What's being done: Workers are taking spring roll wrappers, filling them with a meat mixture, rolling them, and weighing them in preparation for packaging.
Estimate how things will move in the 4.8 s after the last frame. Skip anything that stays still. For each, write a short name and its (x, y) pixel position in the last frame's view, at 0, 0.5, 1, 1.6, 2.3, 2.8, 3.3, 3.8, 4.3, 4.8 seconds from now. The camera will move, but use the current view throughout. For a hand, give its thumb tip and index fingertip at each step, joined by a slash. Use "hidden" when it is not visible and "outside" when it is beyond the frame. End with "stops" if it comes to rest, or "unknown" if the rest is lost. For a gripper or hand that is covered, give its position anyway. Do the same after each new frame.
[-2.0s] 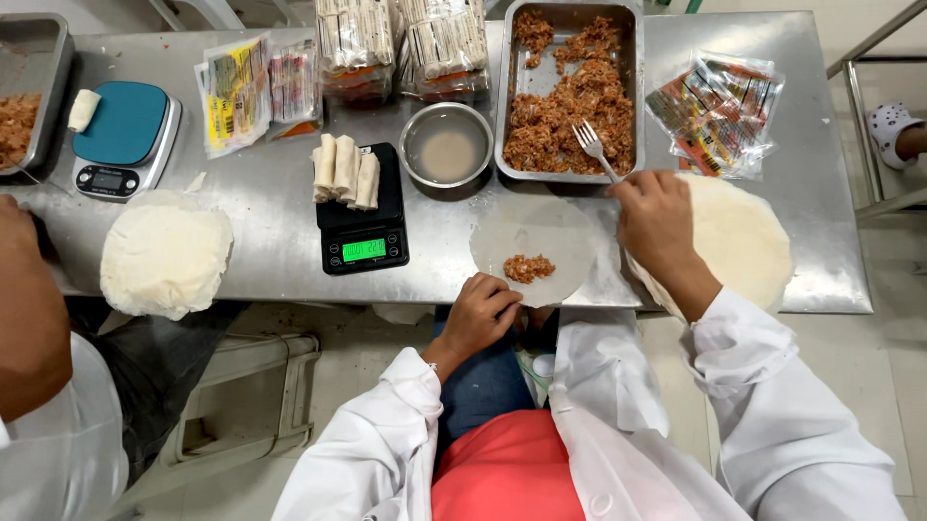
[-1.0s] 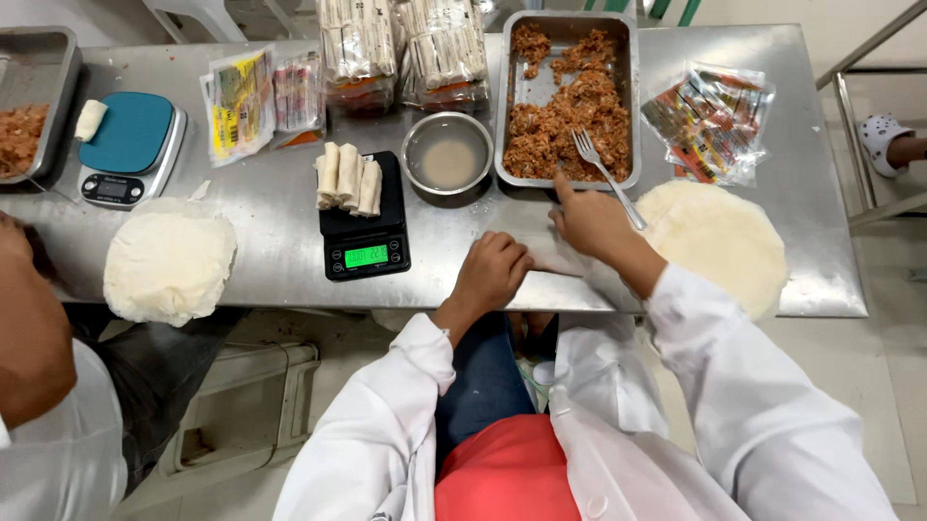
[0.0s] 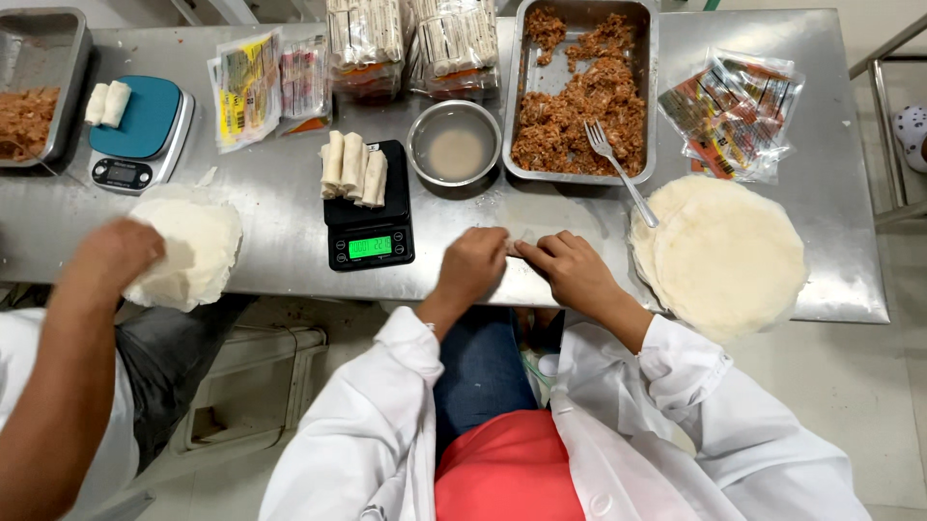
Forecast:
spring roll wrapper with meat filling: (516, 249) (549, 268) (538, 261) (540, 250) (538, 228) (520, 246) (501, 265) (513, 253) (515, 247) (426, 217)
left hand: (503, 247)/(506, 243) (545, 276)/(550, 270) (533, 271)/(524, 261) (532, 253)/(524, 247) (533, 233)/(533, 228) (494, 263)/(494, 259) (488, 276)/(494, 266) (522, 287)/(509, 237) (514, 253)/(515, 234) (421, 222)/(417, 211)
right hand: (540, 258)/(518, 243) (564, 264)/(560, 258) (558, 262)/(535, 217) (547, 259)/(545, 215) (550, 228)/(540, 192) (484, 234)/(473, 188) (535, 239)/(515, 232) (539, 230)/(514, 218) (526, 257)/(524, 220) (698, 150)/(720, 120)

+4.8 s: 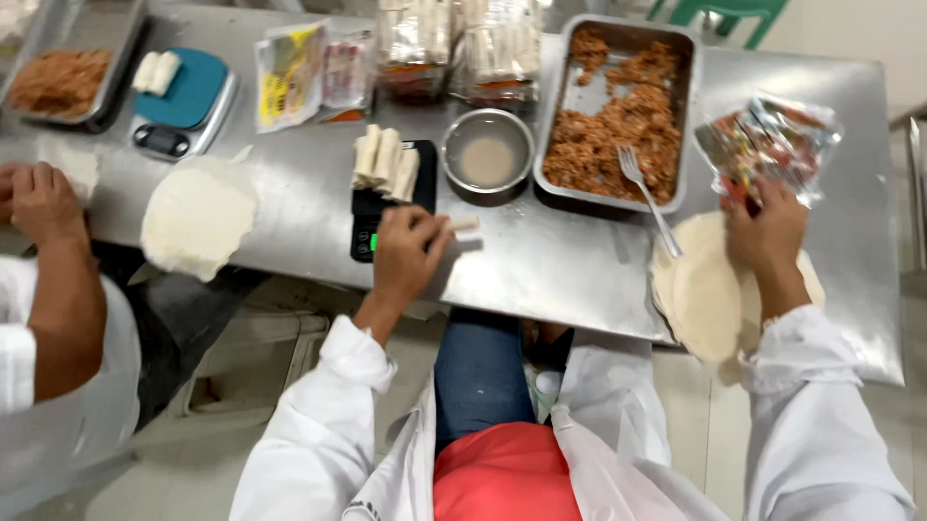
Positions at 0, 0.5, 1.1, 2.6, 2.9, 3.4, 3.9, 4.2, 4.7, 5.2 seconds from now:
spring roll wrapper with meat filling: (455, 226) (363, 160) hidden hidden hidden hidden hidden hidden hidden hidden
printed clear plastic bag: (768, 149) (793, 146) (602, 298) (623, 320) (656, 371) (691, 388) (616, 345) (561, 337) (564, 316) (564, 298)
left hand: (449, 230)/(447, 219) (396, 193)/(356, 168) (531, 301)/(561, 339) (561, 325)/(573, 303) (584, 360)/(608, 337) (604, 392)/(632, 369) (590, 371)/(615, 356) (599, 397)/(620, 376) (590, 425)/(603, 388) (518, 257)/(509, 259)
right hand: (731, 193)/(758, 166) (823, 169)/(824, 168) (671, 258)/(660, 264) (567, 390)/(574, 347) (593, 382)/(622, 337) (612, 392)/(658, 357) (576, 361)/(578, 329) (598, 328)/(576, 315) (591, 286)/(538, 264) (594, 293)/(582, 280)

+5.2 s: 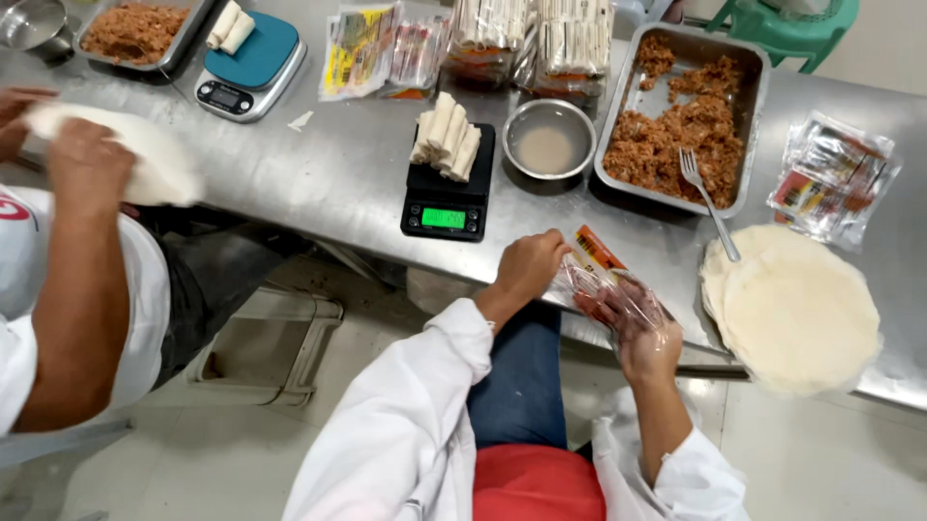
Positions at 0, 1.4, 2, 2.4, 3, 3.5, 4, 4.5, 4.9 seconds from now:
printed clear plastic bag: (611, 289) (571, 306) (571, 306) (571, 306) (583, 273) (565, 256) (604, 257) (648, 242) (726, 174)
bunch of spring rolls: hidden (489, 265) (515, 273) (546, 265) (691, 282) (613, 273) (649, 287) (610, 244) (678, 207)
left hand: (568, 245)/(557, 247) (439, 227)/(502, 231) (532, 261)/(530, 253) (599, 267)/(582, 278) (597, 325)/(605, 318) (579, 254)/(574, 259) (667, 257)/(663, 256) (741, 278)/(737, 273) (822, 273)/(811, 264)
right hand: (645, 285)/(632, 273) (499, 260)/(479, 255) (529, 281)/(538, 237) (571, 285)/(577, 249) (691, 312)/(716, 270) (620, 293)/(637, 258) (656, 297)/(647, 261) (649, 286)/(639, 252) (747, 221)/(743, 177)

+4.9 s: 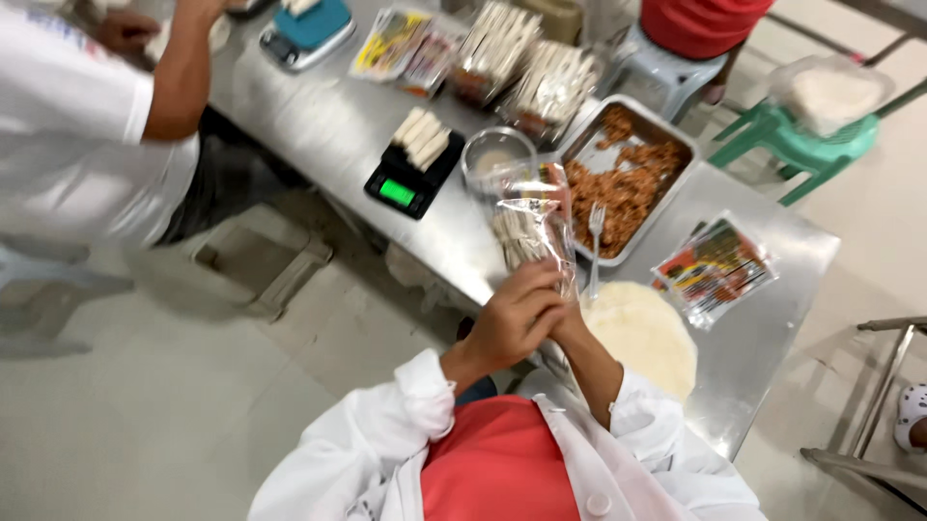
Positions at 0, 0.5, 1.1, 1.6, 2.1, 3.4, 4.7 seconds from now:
printed clear plastic bag: (533, 220) (601, 279) (523, 289) (483, 270) (455, 234) (448, 219) (448, 219)
bunch of spring rolls: (521, 237) (588, 261) (505, 281) (463, 259) hidden (439, 216) (439, 216)
bunch of spring rolls: hidden hidden hidden hidden hidden (413, 121) (484, 236)
left hand: (567, 307)/(564, 299) (593, 354)/(591, 330) (523, 301)/(534, 326) (477, 222)/(478, 222) (454, 207)/(447, 202) (399, 137)/(403, 132) (495, 235)/(507, 218)
right hand: (546, 259)/(551, 228) (575, 288)/(603, 255) (516, 280)/(530, 254) (467, 274)/(458, 254) (405, 147)/(409, 132) (412, 136)/(425, 107) (486, 247)/(499, 211)

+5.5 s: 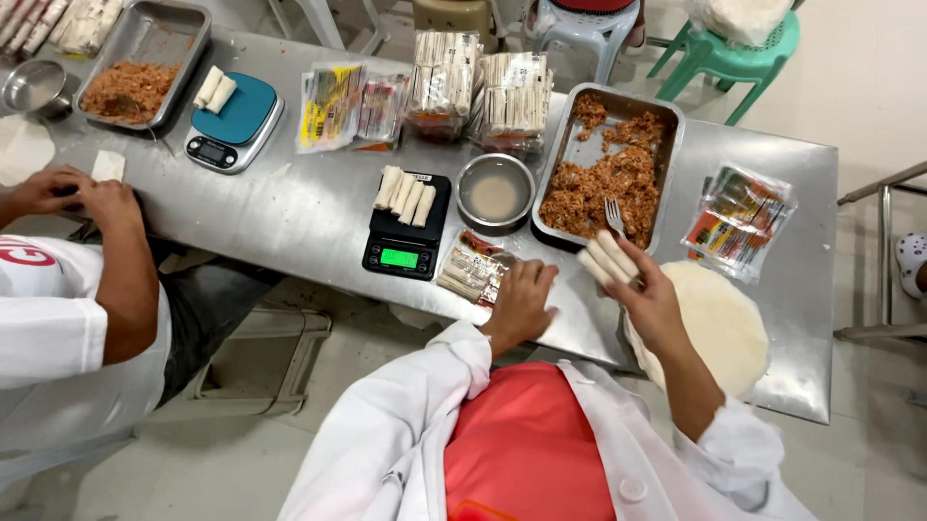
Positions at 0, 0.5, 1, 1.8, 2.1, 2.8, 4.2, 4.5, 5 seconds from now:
printed clear plastic bag: (485, 275) (504, 279) (528, 301) (535, 305) (540, 308) (544, 299) (508, 298) stops
bunch of spring rolls: (608, 260) (548, 289) (537, 297) (535, 292) (542, 295) hidden hidden hidden hidden
bunch of spring rolls: (411, 198) (411, 198) (411, 198) (411, 198) (411, 198) (411, 198) (430, 252) (479, 253) (527, 262)
left hand: (570, 322)/(557, 265) (556, 289)/(549, 269) (489, 263)/(478, 254) (500, 258)/(494, 256) (512, 267)/(501, 262) (535, 278)/(535, 258) (433, 233)/(434, 230) (490, 251)/(486, 222) (568, 274)/(556, 239)
right hand: (609, 282)/(623, 243) (549, 310)/(556, 273) (547, 320)/(545, 280) (543, 314)/(541, 278) (564, 306)/(566, 295) (542, 319)/(523, 295) (437, 282)/(417, 229) (488, 261)/(495, 225) (550, 275)/(546, 246)

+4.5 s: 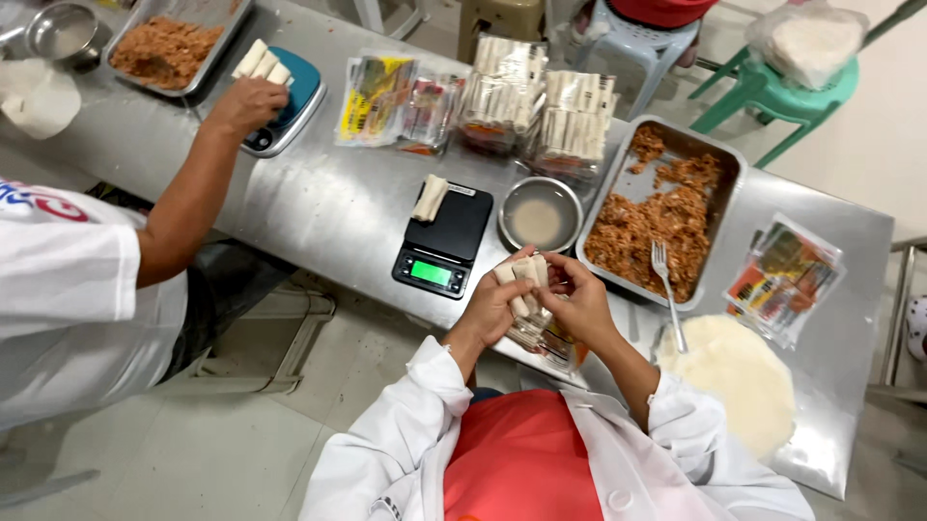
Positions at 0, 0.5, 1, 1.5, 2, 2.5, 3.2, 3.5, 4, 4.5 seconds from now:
printed clear plastic bag: (545, 333) (545, 333) (545, 333) (562, 330) (570, 344) (551, 330) (580, 352) (580, 352) (580, 352) (563, 340)
bunch of spring rolls: (523, 282) (574, 302) (629, 336) (636, 379) (572, 356) hidden hidden hidden hidden hidden
bunch of spring rolls: (430, 198) (430, 198) (430, 198) (430, 198) (430, 198) (430, 198) (546, 282) (581, 305) (607, 319) (612, 378)
left hand: (536, 284)/(533, 249) (619, 323)/(610, 282) (636, 363)/(653, 270) (610, 364)/(618, 330) (541, 324)/(560, 297) (504, 265)/(512, 237) (565, 274)/(570, 269) (592, 306)/(602, 279) (644, 306)/(653, 291) (561, 292)/(559, 287)
right hand: (531, 292)/(544, 255) (597, 318)/(598, 289) (644, 341)/(645, 317) (652, 396)/(642, 359) (581, 367)/(580, 336) (574, 382)/(574, 359) (558, 314)/(578, 275) (603, 317)/(615, 285) (623, 345)/(633, 309) (627, 401)/(617, 368)

